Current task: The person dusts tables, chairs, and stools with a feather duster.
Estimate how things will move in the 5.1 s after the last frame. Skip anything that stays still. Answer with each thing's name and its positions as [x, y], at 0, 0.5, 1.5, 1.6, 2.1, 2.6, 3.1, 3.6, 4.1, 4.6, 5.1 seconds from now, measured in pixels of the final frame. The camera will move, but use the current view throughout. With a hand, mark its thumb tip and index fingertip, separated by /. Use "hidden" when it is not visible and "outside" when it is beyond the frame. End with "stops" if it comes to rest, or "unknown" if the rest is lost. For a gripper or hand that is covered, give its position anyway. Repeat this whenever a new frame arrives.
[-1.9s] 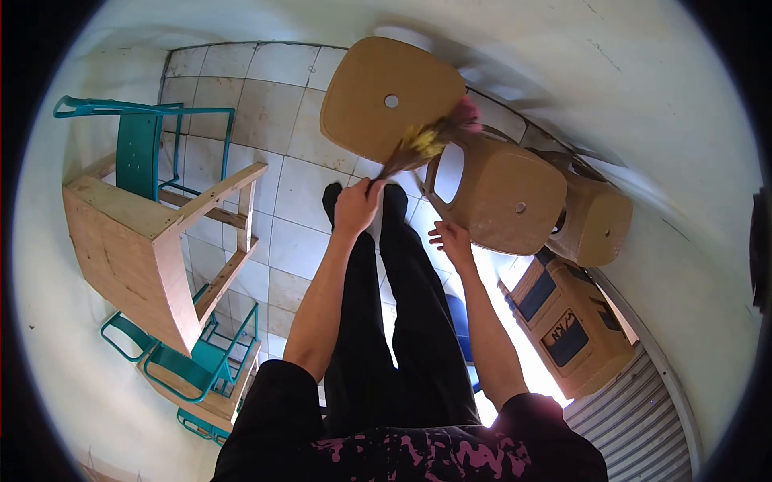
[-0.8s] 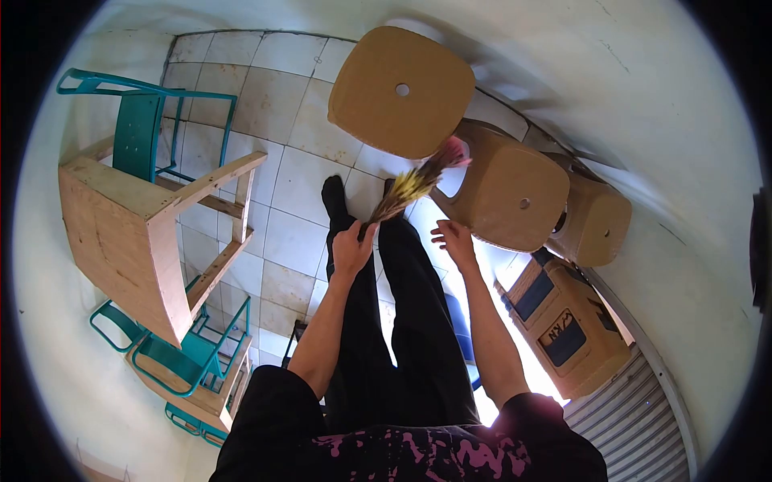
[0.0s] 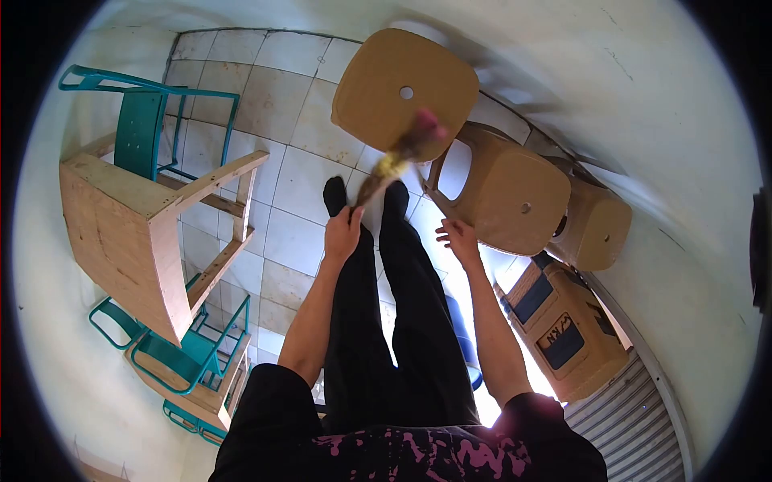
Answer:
yellow and pink feather duster: [392, 161] [345, 109] [432, 110] [420, 107] [362, 83] [294, 71] [228, 62] [198, 48] [202, 65] [338, 116] [491, 166]
tan plastic stool: [405, 94] [405, 94] [405, 94] [405, 94] [402, 94] [334, 81] [274, 69] [255, 58] stops
left hand: [360, 208]/[353, 217] [366, 173]/[370, 178] [379, 148]/[377, 153] [368, 149]/[365, 154] [336, 136]/[317, 119] [286, 128]/[257, 115] [233, 113]/[204, 110] [203, 96]/[182, 93] [209, 109]/[208, 109] [310, 172]/[315, 176] [449, 214]/[455, 210]
right hand: [445, 220]/[441, 223] [445, 216]/[441, 220] [442, 194]/[438, 199] [444, 187]/[440, 191] [420, 128]/[446, 114] [341, 106]/[368, 88] [269, 85]/[294, 64] [244, 74]/[266, 53] [270, 82]/[298, 76] [407, 161]/[404, 162] [540, 232]/[561, 234]

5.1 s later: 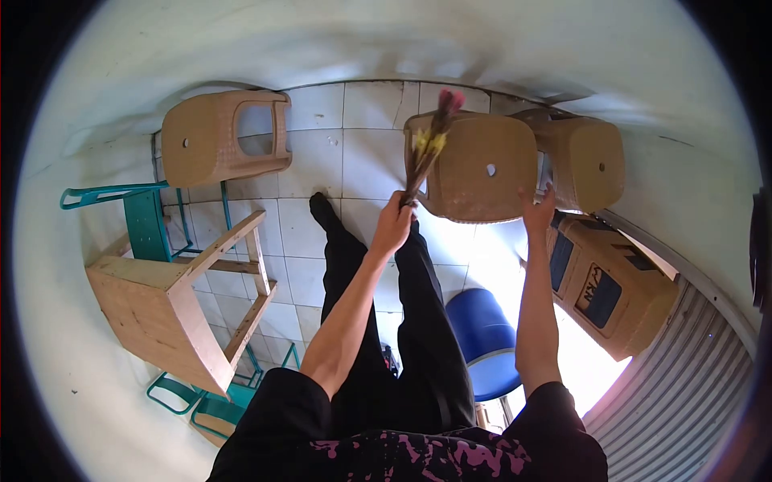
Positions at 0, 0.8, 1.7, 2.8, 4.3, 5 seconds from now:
yellow and pink feather duster: [428, 145] [423, 152] [323, 123] [305, 165] [325, 173] [333, 145]
tan plastic stool: [479, 167] [454, 171] [379, 144] [325, 116] stops
left hand: [406, 206]/[412, 200] [399, 213]/[398, 196] [309, 181]/[312, 161] [288, 218]/[290, 216] [325, 231]/[329, 235] [325, 203]/[325, 207]
right hand: [519, 188]/[544, 182] [480, 206]/[503, 199] [409, 183]/[430, 174] [371, 153]/[393, 148] [431, 191]/[436, 191] [437, 187]/[440, 190]

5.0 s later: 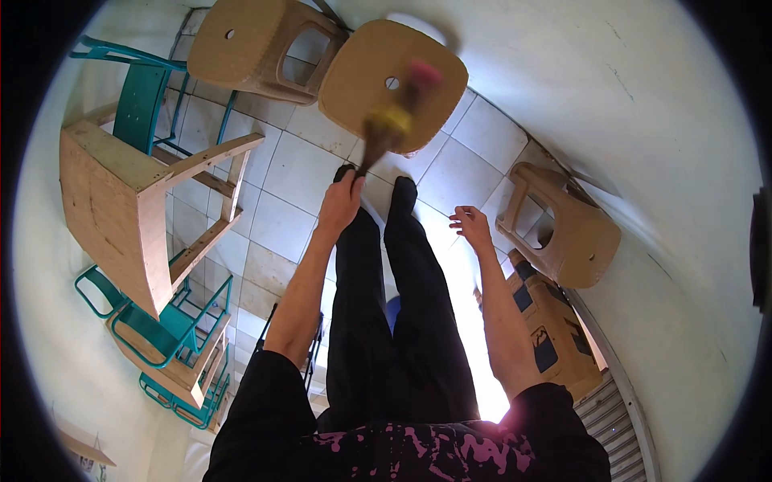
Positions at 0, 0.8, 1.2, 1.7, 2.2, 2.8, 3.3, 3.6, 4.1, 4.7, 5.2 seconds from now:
yellow and pink feather duster: [391, 122] [387, 107] [424, 104] [355, 71] [410, 97] [349, 110] [347, 145] [330, 147] [390, 159] [360, 105] [370, 67]
left hand: [354, 174]/[349, 177] [352, 160]/[349, 156] [369, 144]/[366, 143] [357, 133]/[358, 139] [369, 148]/[365, 159] [347, 175]/[345, 185] [342, 205]/[339, 213] [337, 207]/[334, 211] [341, 199]/[336, 203] [304, 146]/[313, 139] [302, 86]/[309, 82]
right hand: [457, 207]/[456, 209] [459, 206]/[457, 208] [461, 205]/[459, 207] [459, 210]/[458, 212] [458, 210]/[456, 213] [457, 214]/[456, 216] [457, 215]/[455, 218] [454, 213]/[453, 215] [451, 210]/[450, 212] [424, 212]/[423, 215] [390, 198]/[387, 203]

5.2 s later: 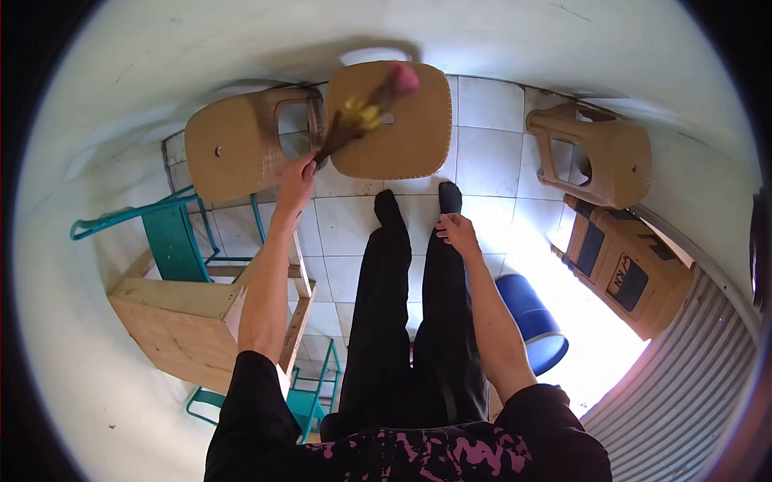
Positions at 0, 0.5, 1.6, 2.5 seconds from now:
yellow and pink feather duster: [358, 116] [386, 152] [322, 135] [414, 132]
left hand: [313, 164]/[316, 157] [320, 134]/[326, 127] [269, 165]/[274, 159] [361, 174]/[359, 173]
right hand: [442, 215]/[441, 219] [449, 207]/[448, 211] [430, 203]/[430, 207] [445, 211]/[444, 215]

